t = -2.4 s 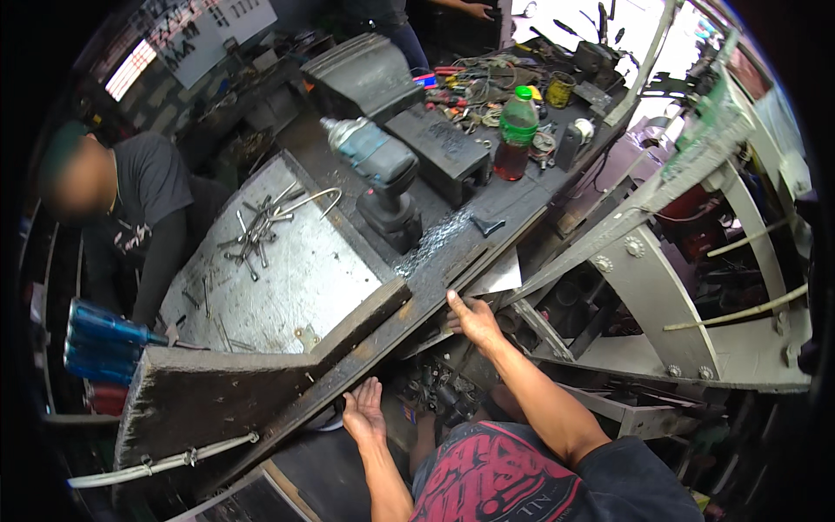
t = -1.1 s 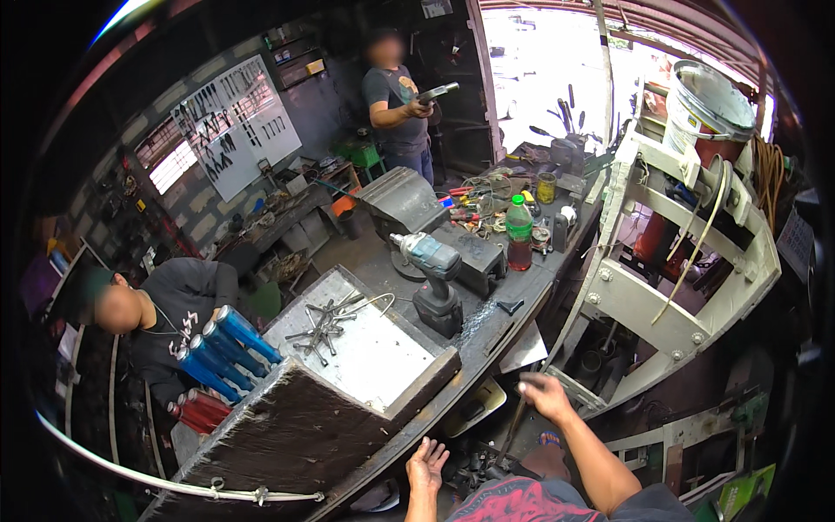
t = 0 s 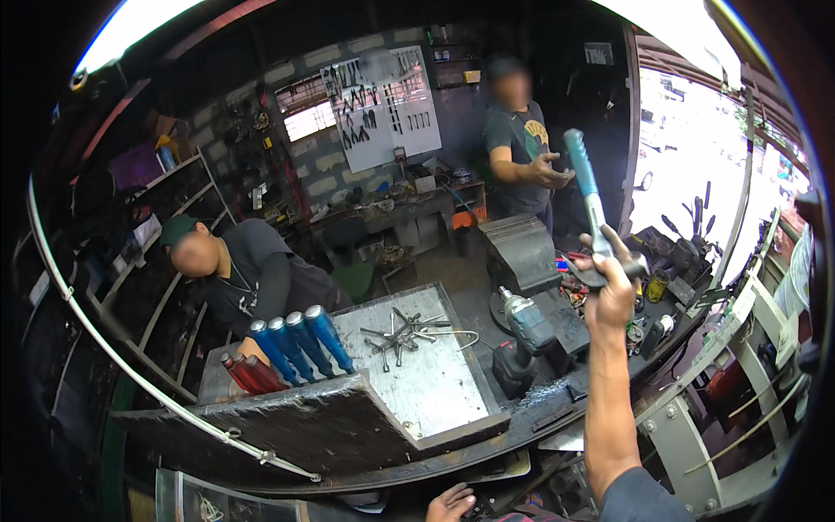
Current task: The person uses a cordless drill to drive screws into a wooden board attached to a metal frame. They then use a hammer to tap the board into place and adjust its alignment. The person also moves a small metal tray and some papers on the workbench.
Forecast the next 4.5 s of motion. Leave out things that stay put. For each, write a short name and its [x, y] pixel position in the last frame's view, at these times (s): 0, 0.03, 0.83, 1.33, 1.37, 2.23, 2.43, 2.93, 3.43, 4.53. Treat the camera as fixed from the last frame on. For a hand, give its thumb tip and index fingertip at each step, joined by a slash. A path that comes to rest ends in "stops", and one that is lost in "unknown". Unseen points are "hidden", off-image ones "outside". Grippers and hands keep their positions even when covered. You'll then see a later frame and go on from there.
claw hammer with blue handle: [594, 213] [599, 209] outside outside outside outside outside outside [495, 483] hidden
left hand: [471, 496]/[462, 481] [477, 495]/[466, 476] outside outside outside [459, 454]/[462, 453] [466, 461]/[475, 457] [441, 492]/[450, 480] [442, 487]/[454, 475] [446, 468]/[452, 468]
right hand: [600, 258]/[600, 229] [608, 269]/[608, 234] outside [559, 518]/outside [560, 518]/outside outside outside outside [528, 457]/[518, 462] outside

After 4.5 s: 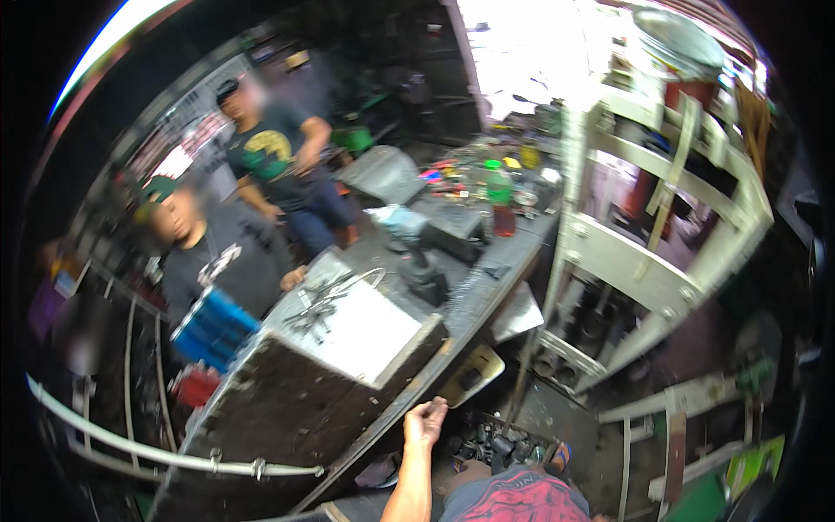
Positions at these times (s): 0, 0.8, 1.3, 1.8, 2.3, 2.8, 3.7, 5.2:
claw hammer with blue handle: hidden hidden hidden [586, 430] [549, 426] [519, 423] [517, 382] [494, 383]
left hand: [427, 403]/[432, 401] [318, 237]/[340, 228] [341, 259]/[350, 257] [501, 394]/[502, 386] [526, 430]/[523, 428] [479, 411]/[481, 408] [470, 383]/[477, 388] [481, 333]/[485, 334]
right hand: [592, 505]/[589, 507] [591, 465]/[595, 468] [588, 490]/[590, 494] [574, 435]/[578, 427] [526, 415]/[530, 421] [503, 414]/[506, 414] [518, 359]/[520, 359] [501, 361]/[499, 364]

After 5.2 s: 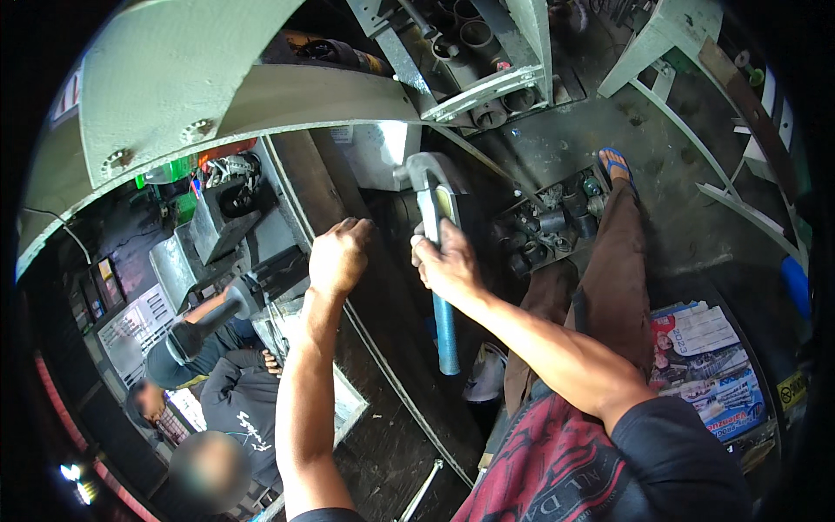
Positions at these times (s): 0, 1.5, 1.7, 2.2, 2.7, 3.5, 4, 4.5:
claw hammer with blue handle: [437, 261] [442, 291] [420, 306] [437, 291] [416, 302] [414, 298] [447, 316] [413, 315]
small metal nail: hidden [366, 218] [362, 234] [365, 209] hidden hidden hidden hidden
left hand: [362, 236]/[368, 229] [356, 237]/[358, 232] [351, 236]/[356, 230] [325, 221]/[287, 209] [327, 217]/[309, 214] [327, 214]/[310, 209] [336, 210]/[316, 204] [337, 206]/[320, 198]
right hand: [411, 236]/[416, 236] [425, 280]/[434, 292] [403, 293]/[415, 297] [422, 287]/[431, 291] [401, 295]/[414, 294] [403, 274]/[411, 288] [436, 270]/[436, 287] [404, 275]/[408, 291]

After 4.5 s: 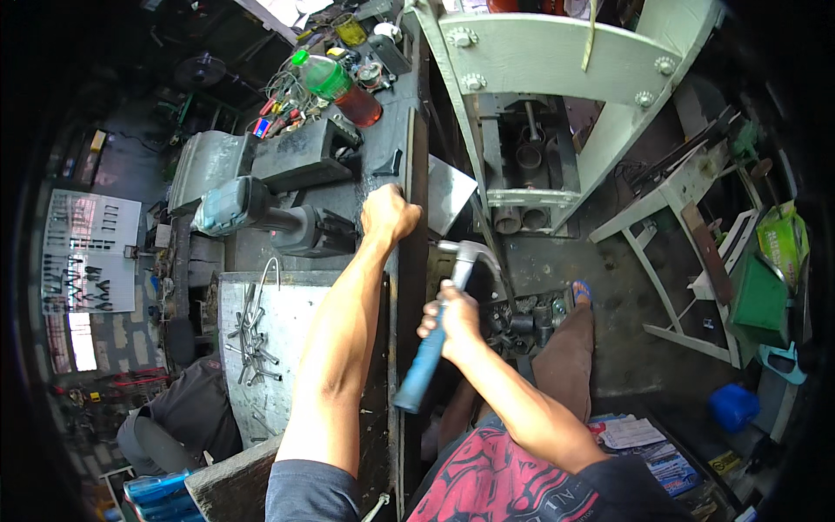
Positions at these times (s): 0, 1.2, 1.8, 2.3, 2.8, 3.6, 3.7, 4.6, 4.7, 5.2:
claw hammer with blue handle: [441, 324] [470, 325] [444, 322] [468, 323] [491, 300] [461, 308] [448, 315] [602, 285] [601, 272] [572, 249]
small metal nail: hidden hidden hidden hidden hidden hidden hidden [490, 318] [486, 333] [511, 380]
left hand: [418, 211]/[401, 199] [414, 207]/[407, 197] [412, 208]/[407, 197] [413, 206]/[408, 198] [413, 207]/[407, 197] [364, 189]/[358, 191] [357, 182]/[359, 184] [481, 318]/[482, 313] [477, 337]/[478, 332] [501, 391]/[499, 382]
right hand: [450, 286]/[445, 302] [488, 280]/[475, 293] [449, 278]/[442, 295] [469, 285]/[463, 300] [519, 264]/[499, 280] [466, 267]/[459, 282] [442, 274]/[439, 289] [577, 267]/[577, 270] [576, 262]/[574, 264] [541, 260]/[548, 255]

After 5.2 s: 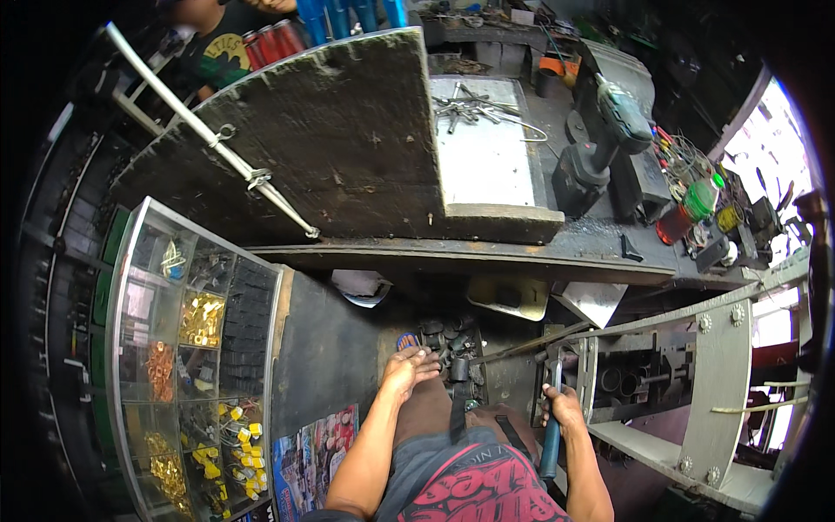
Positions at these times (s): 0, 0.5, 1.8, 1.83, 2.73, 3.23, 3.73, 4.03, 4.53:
claw hammer with blue handle: [553, 415] [537, 391] [477, 317] [476, 319] [476, 326] [480, 317] [479, 324] [484, 316] [485, 344]
small metal nail: [432, 360] [409, 275] [413, 292] stops
left hand: [423, 350]/[429, 349] [415, 279]/[421, 280] stops
right hand: [545, 386]/[548, 393] [530, 403]/[540, 395] [446, 336]/[466, 319] [445, 339]/[465, 323] [447, 347]/[465, 331] [447, 340]/[466, 325] [449, 347]/[462, 332] [456, 349]/[462, 337] [464, 352]/[467, 340]

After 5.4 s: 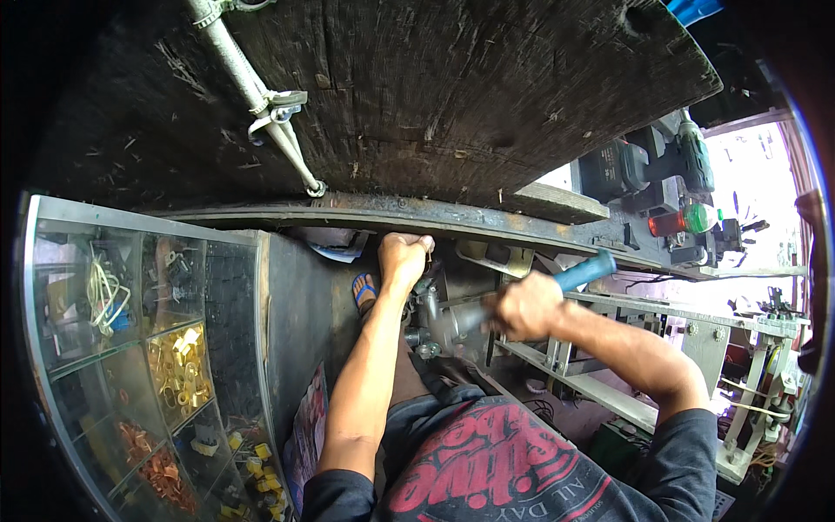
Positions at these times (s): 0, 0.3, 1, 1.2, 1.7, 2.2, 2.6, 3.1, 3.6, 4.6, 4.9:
claw hammer with blue handle: [522, 299] [521, 286] [519, 288] [516, 276] [526, 275] [522, 305] [525, 294] [521, 281] [524, 290] [528, 272] [538, 274]
left hand: [429, 240]/[430, 246] [427, 240]/[429, 247] [428, 237]/[428, 243] [428, 237]/[427, 242] [389, 230]/[374, 235] [388, 229]/[374, 233] [390, 228]/[375, 234] [391, 228]/[377, 233] [389, 227]/[375, 233] [377, 261]/[367, 260] [350, 345]/[347, 348]
right hand: [494, 329]/[503, 310] [493, 317]/[501, 295] [486, 311]/[496, 289] [485, 309]/[497, 287] [499, 308]/[510, 286] [498, 326]/[507, 309] [501, 320]/[506, 297] [497, 308]/[511, 291] [499, 320]/[517, 300] [502, 312]/[520, 292] [511, 309]/[518, 289]

